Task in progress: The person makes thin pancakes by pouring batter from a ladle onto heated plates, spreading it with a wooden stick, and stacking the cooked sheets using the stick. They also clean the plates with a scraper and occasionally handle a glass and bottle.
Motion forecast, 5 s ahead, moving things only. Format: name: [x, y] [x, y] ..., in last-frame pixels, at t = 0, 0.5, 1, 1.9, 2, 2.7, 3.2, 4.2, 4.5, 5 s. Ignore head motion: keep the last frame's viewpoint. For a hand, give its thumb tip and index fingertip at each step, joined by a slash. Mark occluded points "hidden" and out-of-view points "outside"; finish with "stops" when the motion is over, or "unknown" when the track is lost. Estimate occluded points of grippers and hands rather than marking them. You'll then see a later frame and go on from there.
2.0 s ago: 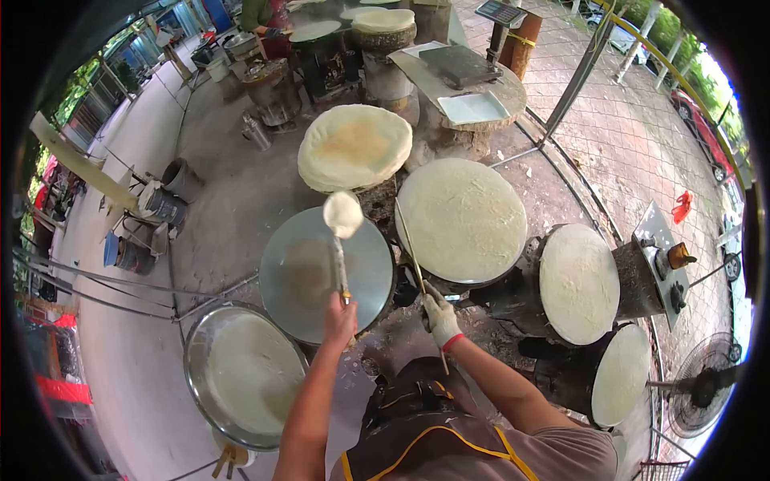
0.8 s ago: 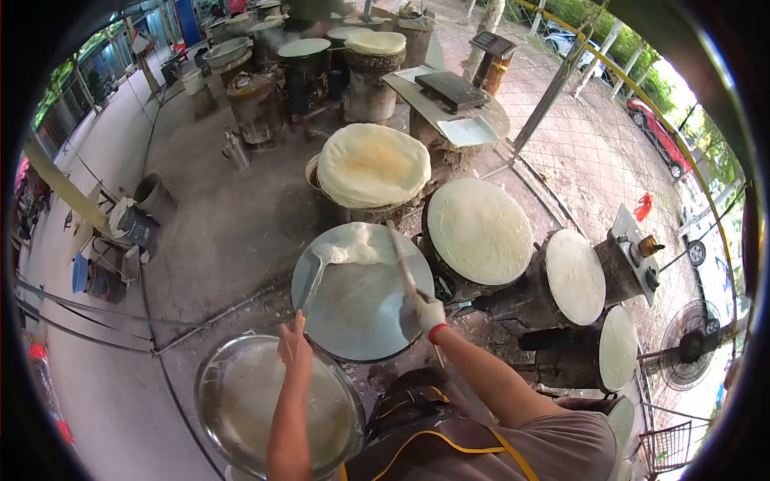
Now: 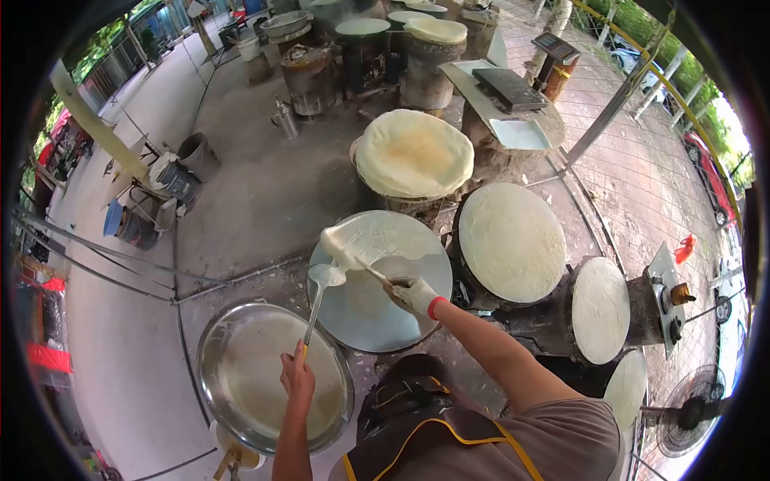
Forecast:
long-handled metal ladle: [316, 305] [291, 347] [300, 405] [317, 415] [310, 416] [270, 450] [277, 454] [383, 426] [371, 422] [378, 409]
flat wooden spreading stick: [380, 278] [405, 273] [390, 251] [415, 316] [433, 322] [357, 387] [408, 357] [464, 346] [442, 284] [454, 316]
left hand: [302, 367]/[300, 342] [333, 392]/[324, 383] [342, 427]/[335, 420] [346, 446]/[343, 437] [336, 448]/[335, 438] [286, 480]/[287, 478] outside/[295, 480] [401, 465]/[402, 456] [392, 460]/[392, 453] [391, 449]/[391, 442]
right hand: [391, 291]/[387, 286] [417, 278]/[409, 276] [405, 260]/[402, 263] [444, 317]/[442, 319] [452, 332]/[447, 331] [352, 391]/[356, 383] [391, 378]/[400, 372] [469, 356]/[469, 351] [448, 303]/[447, 292] [455, 331]/[452, 321]

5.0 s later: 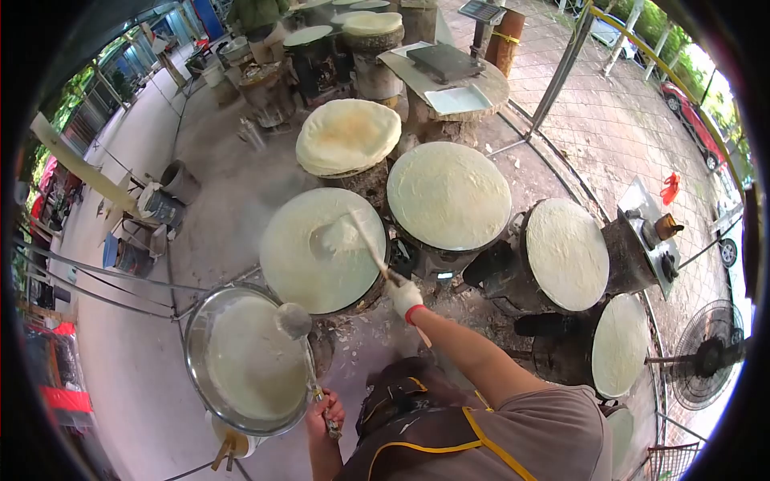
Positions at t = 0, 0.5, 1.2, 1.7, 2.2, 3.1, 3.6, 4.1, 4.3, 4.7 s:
long-handled metal ladle: [306, 355] [334, 347] [286, 312] [321, 363] [509, 448] [555, 458] outside outside stops
flat wooden spreading stick: [383, 267] [368, 244] [365, 299] [442, 354] outside outside outside outside outside outside
thin round pancake: [621, 435] [621, 435] [621, 435] [621, 435] [621, 435] outside outside outside outside outside
left hand: [322, 398]/[323, 391] [348, 385]/[353, 385] [296, 350]/[296, 357] [323, 391]/[318, 398] [473, 469]/[465, 473] [536, 462]/[533, 465] outside outside outside outside
right hand: [384, 281]/[384, 273] [372, 248]/[371, 249] [372, 307]/[369, 299] [438, 383]/[442, 373] outside outside outside outside outside outside

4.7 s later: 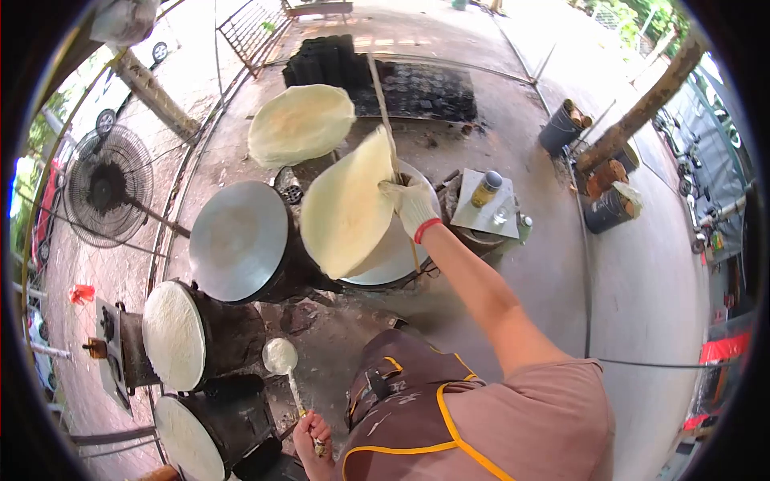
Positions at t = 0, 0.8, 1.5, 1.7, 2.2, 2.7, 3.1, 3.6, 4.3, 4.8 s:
long-handled metal ladle: [294, 387] [261, 347] [302, 466] outside outside outside outside outside [401, 206] [390, 195]
flat wooden spreading stick: [393, 162] [262, 112] [254, 340] [336, 457] outside outside outside outside [460, 242] [440, 225]
thin round pancake: [349, 207] [290, 90] [300, 123] stops
thin round pancake: [351, 216] [289, 94] hidden hidden hidden hidden hidden hidden hidden hidden
left hand: [305, 413]/[309, 416] [289, 366]/[293, 381] [343, 467]/[347, 463] outside [508, 479]/[508, 476] outside outside outside [437, 261]/[432, 265] [391, 238]/[384, 232]
right hand: [384, 182]/[385, 178] [285, 98]/[282, 100] [284, 320]/[263, 316] [353, 436]/[339, 443] outside outside outside outside [500, 254]/[487, 245] [450, 250]/[451, 238]

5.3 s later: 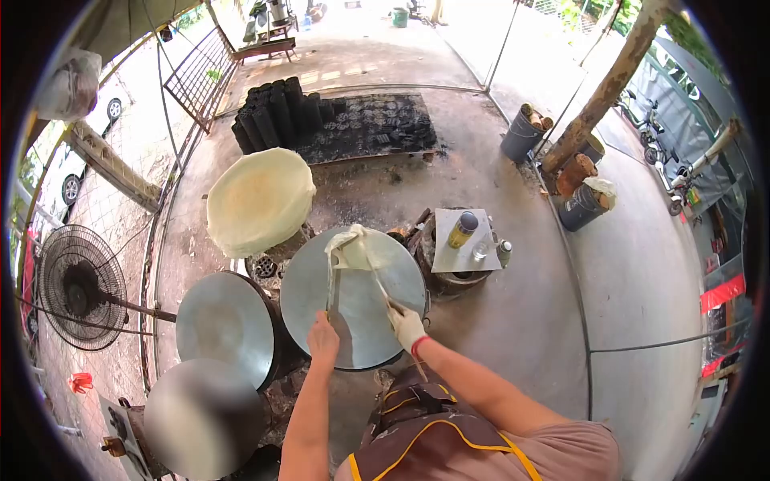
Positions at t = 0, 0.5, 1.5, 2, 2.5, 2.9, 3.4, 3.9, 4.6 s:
long-handled metal ladle: [331, 277] [293, 293] [280, 349] [298, 384] [354, 384] [365, 384] [354, 402] outside outside
flat wooden spreading stick: [386, 297] [395, 291] [385, 287] [354, 289] [359, 303] [383, 308] [415, 336] [376, 394] [396, 380]
left hand: [327, 324]/[323, 317] [291, 349]/[283, 330] [322, 399]/[313, 390] [351, 411]/[340, 406] [404, 427]/[388, 423] [415, 428]/[397, 424] [394, 448]/[377, 441] outside outside
right hand: [392, 311]/[391, 305] [392, 302]/[389, 297] [390, 289]/[387, 291] [364, 290]/[365, 295] [368, 298]/[372, 301] [393, 298]/[391, 302] [432, 341]/[424, 338] [378, 405]/[380, 399] [394, 385]/[390, 386]

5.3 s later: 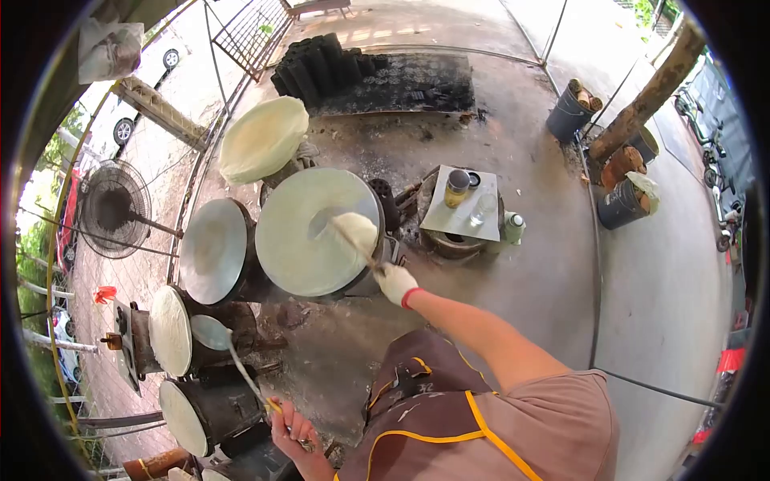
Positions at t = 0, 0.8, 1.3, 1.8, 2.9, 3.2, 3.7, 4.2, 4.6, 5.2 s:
long-handled metal ladle: [243, 370] [279, 350] [312, 339] [301, 312] [213, 318] [169, 263] [201, 233] [183, 235] [172, 248] [165, 277]
flat wooden spreading stick: [371, 262] [375, 265] [368, 227] [353, 246] [318, 269] [257, 247] [235, 252] [213, 245] [220, 245] [204, 253]
left hand: [272, 413]/[274, 399] [298, 394]/[300, 384] [328, 379]/[330, 371] [324, 345]/[322, 343] [228, 350]/[230, 347] [191, 298]/[189, 293] [202, 267]/[201, 260] [182, 270]/[180, 260] [167, 283]/[166, 268] [161, 312]/[159, 297]
right hand: [376, 272]/[381, 271] [370, 273]/[372, 265] [368, 242]/[368, 235] [373, 255]/[372, 255] [330, 290]/[331, 280] [262, 263]/[267, 255] [235, 266]/[242, 259] [211, 256]/[217, 256] [217, 249]/[222, 246] [205, 257]/[210, 257]

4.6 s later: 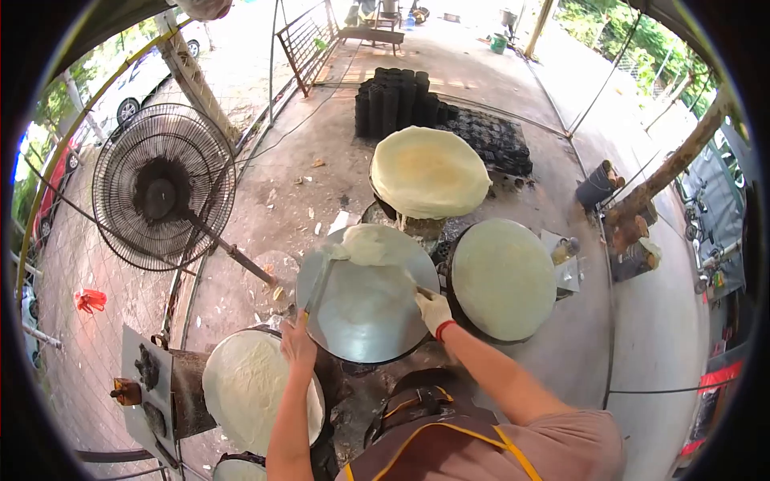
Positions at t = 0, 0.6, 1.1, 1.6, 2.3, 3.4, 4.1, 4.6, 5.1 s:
long-handled metal ladle: [319, 283] [302, 325] [279, 334] [292, 397] [327, 425] [320, 471] outside outside [418, 441]
flat wooden spreading stick: [416, 287] [387, 295] [386, 280] [380, 306] [397, 266] [400, 386] [389, 388] [419, 385] [446, 320]
left hand: [302, 334]/[301, 311] [290, 381]/[288, 357] [319, 384]/[310, 372] [346, 427]/[338, 420] [380, 446]/[369, 438] outside outside outside [455, 469]/[452, 463]
right hand: [415, 293]/[411, 288] [396, 301]/[392, 301] [391, 286]/[386, 282] [405, 303]/[403, 306] [405, 269]/[409, 274] [407, 394]/[400, 392] [384, 394]/[381, 395] [418, 389]/[415, 387] [451, 333]/[450, 333]

